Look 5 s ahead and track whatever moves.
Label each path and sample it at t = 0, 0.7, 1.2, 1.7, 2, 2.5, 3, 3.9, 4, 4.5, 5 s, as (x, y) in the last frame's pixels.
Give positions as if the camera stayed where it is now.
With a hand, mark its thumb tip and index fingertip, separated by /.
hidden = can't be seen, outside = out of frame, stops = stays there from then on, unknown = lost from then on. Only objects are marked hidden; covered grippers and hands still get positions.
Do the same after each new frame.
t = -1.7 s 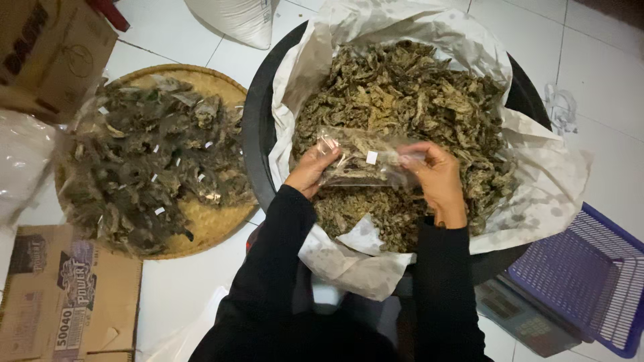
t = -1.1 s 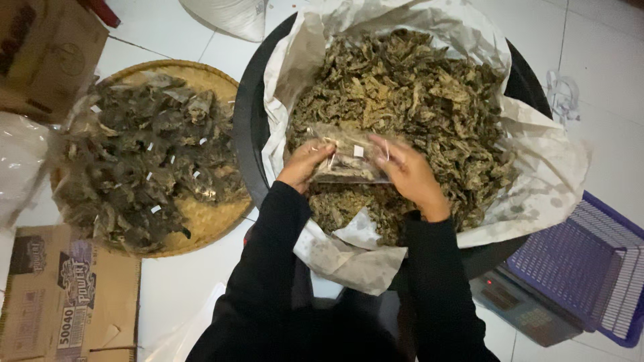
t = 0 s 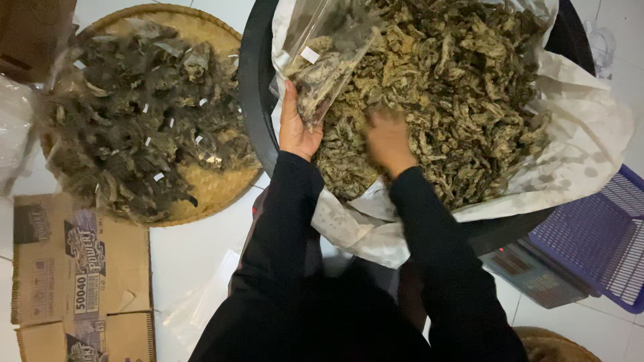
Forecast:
clear plastic bag of crisps with white label: (324, 64) (318, 61) (311, 61) (316, 60) (316, 61) (318, 66) (319, 65) (325, 65) (326, 65) (360, 80) (398, 122)
handful of fried leaf crisps: hidden hidden hidden hidden hidden hidden hidden hidden (351, 123) (460, 108) (536, 147)
left hand: (288, 83)/(304, 74) (282, 82)/(297, 76) (277, 84)/(293, 76) (279, 85)/(292, 75) (279, 84)/(293, 75) (282, 84)/(296, 76) (282, 85)/(297, 77) (286, 84)/(301, 78) (287, 86)/(302, 77) (317, 104)/(338, 96) (351, 119)/(364, 109)
right hand: (367, 146)/(362, 129) (365, 127)/(367, 109) (335, 150)/(322, 128) (393, 104)/(397, 92) (371, 107)/(372, 102) (326, 158)/(324, 135) (314, 173)/(320, 158) (324, 153)/(325, 133) (342, 138)/(343, 119) (461, 114)/(469, 100) (567, 168)/(565, 143)

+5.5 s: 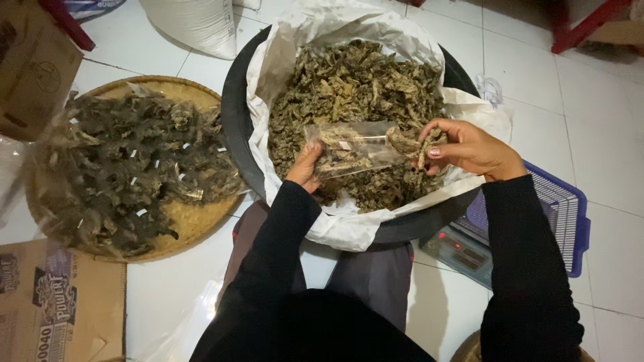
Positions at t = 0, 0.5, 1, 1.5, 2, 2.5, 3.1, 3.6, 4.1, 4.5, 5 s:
clear plastic bag of crisps with white label: (352, 148) (365, 152) (362, 140) (356, 143) (357, 156) (361, 163) (364, 166) (365, 166) (365, 168) (366, 172) (359, 184)
handful of fried leaf crisps: (418, 144) (413, 134) (401, 109) hidden hidden hidden hidden hidden hidden hidden hidden
left hand: (320, 140)/(326, 132) (336, 141)/(340, 139) (324, 137)/(343, 135) (325, 138)/(341, 133) (330, 140)/(344, 140) (332, 145)/(367, 168) (356, 180)/(363, 165) (354, 186)/(349, 154) (355, 189)/(355, 164) (354, 194)/(357, 176) (354, 200)/(365, 175)
right hand: (430, 150)/(422, 143) (403, 146)/(403, 134) (397, 113)/(398, 92) (382, 125)/(394, 114) (380, 151)/(368, 139) (368, 116)/(359, 117) (377, 138)/(364, 117) (421, 85)/(421, 71) (378, 129)/(372, 121) (391, 144)/(383, 141) (359, 167)/(354, 158)

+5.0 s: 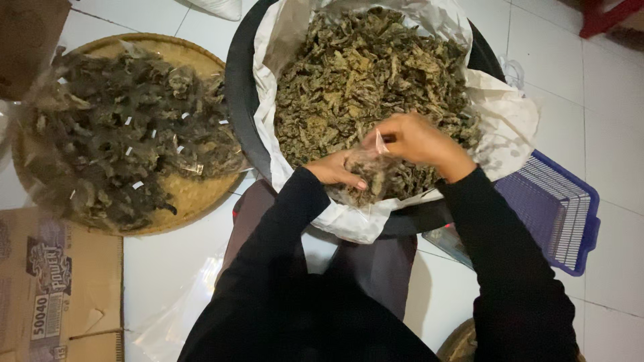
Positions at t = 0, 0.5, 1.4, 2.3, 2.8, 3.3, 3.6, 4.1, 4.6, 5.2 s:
clear plastic bag of crisps with white label: (370, 171) (372, 163) (375, 158) (367, 142) (370, 145) (390, 150) (557, 162) (548, 208) (525, 225) (528, 225)
left hand: (364, 187)/(376, 161) (365, 181)/(373, 150) (365, 173)/(373, 146) (360, 151)/(358, 127) (364, 165)/(359, 132) (370, 173)/(358, 116) (364, 158)/(357, 121) (350, 144)/(340, 120) (347, 146)/(342, 128) (335, 130)/(329, 118)
right hand: (374, 153)/(368, 143) (400, 156)/(392, 137) (403, 135)/(397, 132) (448, 69)/(444, 65) (404, 108)/(407, 103) (430, 127)/(435, 124) outside (590, 213)/(587, 220) (552, 238)/(562, 241) (423, 141)/(444, 123)

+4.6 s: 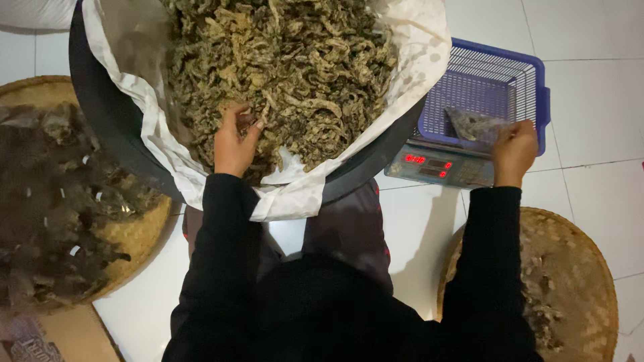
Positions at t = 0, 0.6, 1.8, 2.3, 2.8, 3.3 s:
thin fried crisp strip: hidden hidden (304, 84) (518, 159) hidden hidden
left hand: (259, 124)/(246, 107) (238, 112)/(227, 102) (217, 110)/(214, 105) (213, 111)/(213, 108) stops
right hand: (504, 128)/(513, 127) (321, 90)/(332, 61) (318, 100)/(317, 88) (521, 168)/(528, 163) (513, 160)/(513, 157) (522, 178)/(528, 175)

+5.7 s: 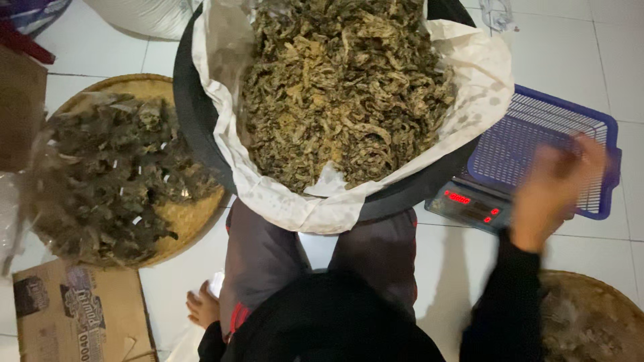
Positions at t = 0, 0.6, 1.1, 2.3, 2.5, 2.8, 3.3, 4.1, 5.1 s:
clear plastic bag: hidden hidden (286, 89) (329, 124) (327, 122) (331, 114) (329, 97) (309, 87) (355, 120)
left hand: (209, 277)/(201, 271) (187, 281)/(187, 275) (291, 136)/(295, 123) (327, 114)/(307, 124) (325, 116)/(309, 124) (343, 125)/(323, 123) (340, 127)/(320, 97) (313, 117)/(305, 116) (352, 163)/(344, 155)
right hand: (539, 156)/(564, 148) (334, 127)/(336, 113) (373, 62)/(375, 52) (324, 86)/(331, 73) (331, 100)/(337, 87) (334, 98)/(341, 93) (327, 88)/(335, 86) (322, 91)/(327, 79) (335, 99)/(340, 75)

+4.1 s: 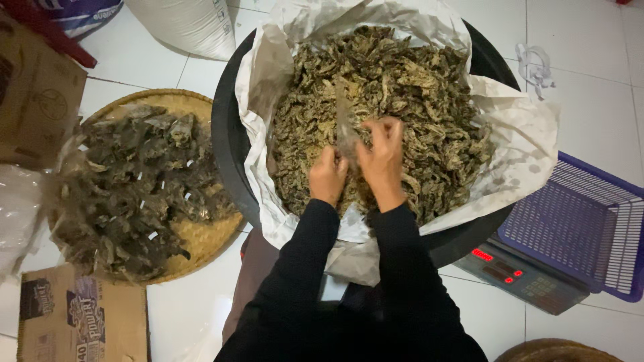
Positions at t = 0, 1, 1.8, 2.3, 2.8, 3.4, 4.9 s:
clear plastic bag: (346, 131) (389, 170) (313, 164) (313, 157) (313, 160) (316, 161) (312, 155)
left hand: (344, 158)/(336, 156) (381, 212)/(373, 204) (294, 138)/(307, 137) (270, 142)/(301, 138) (266, 144)/(297, 136) stops
right hand: (360, 138)/(367, 128) (371, 146)/(377, 122) (315, 178)/(304, 153) (412, 176)/(419, 165) (372, 190)/(378, 170) (403, 200)/(408, 179) (393, 163)/(391, 152)

